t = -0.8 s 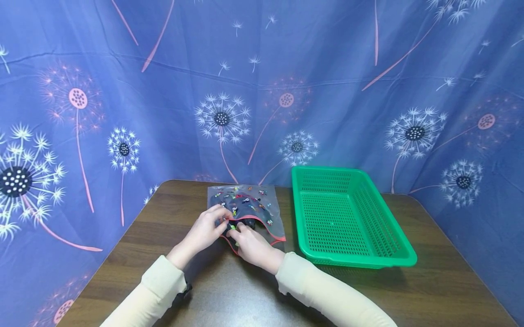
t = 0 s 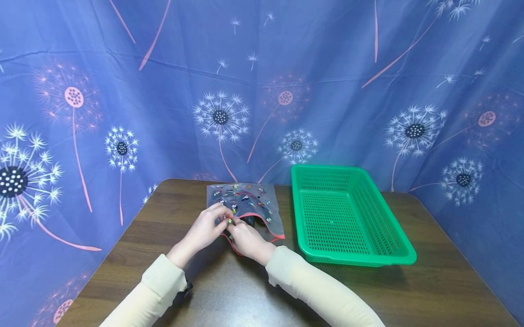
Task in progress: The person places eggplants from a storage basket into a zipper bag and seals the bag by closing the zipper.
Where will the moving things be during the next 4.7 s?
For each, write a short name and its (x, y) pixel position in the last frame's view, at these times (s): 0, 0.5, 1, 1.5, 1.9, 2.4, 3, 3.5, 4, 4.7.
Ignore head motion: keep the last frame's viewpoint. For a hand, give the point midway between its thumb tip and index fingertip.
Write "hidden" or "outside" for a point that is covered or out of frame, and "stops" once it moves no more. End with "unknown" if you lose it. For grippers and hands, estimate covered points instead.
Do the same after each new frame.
left hand: (234, 221) (232, 220) (231, 220) (230, 222) (230, 225) (220, 242) (207, 242) (205, 240) (205, 236) (204, 233)
right hand: (234, 235) (240, 243) (250, 240) (261, 222) (262, 222) (262, 221) (263, 221) (253, 224) (225, 233) (213, 235)

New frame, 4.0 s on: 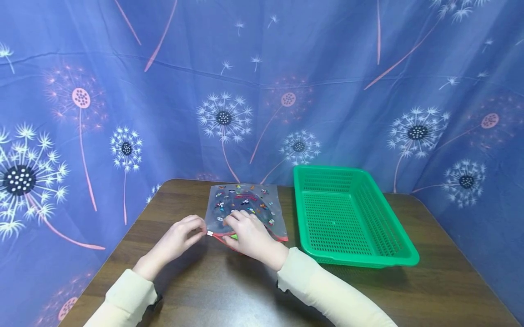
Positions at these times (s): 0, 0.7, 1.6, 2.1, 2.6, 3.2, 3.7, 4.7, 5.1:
left hand: (208, 235) (208, 233) (212, 233) (213, 233) (213, 232) (209, 228) (208, 228) (213, 229) (226, 231)
right hand: (228, 233) (216, 235) (218, 233) (219, 232) (224, 232) (232, 231) (240, 231) (248, 231) (246, 229)

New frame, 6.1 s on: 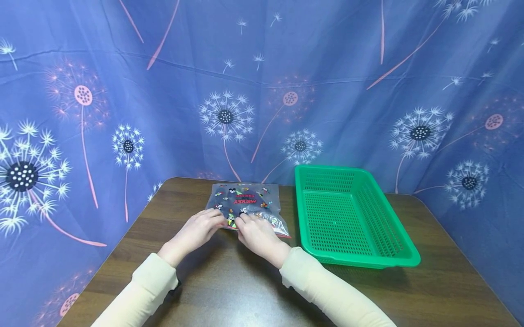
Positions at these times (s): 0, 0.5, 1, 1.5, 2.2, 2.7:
left hand: (228, 228) (224, 228) (219, 227) (218, 226) (215, 225) (221, 225)
right hand: (244, 230) (248, 231) (255, 232) (265, 232) (275, 232) (281, 231)

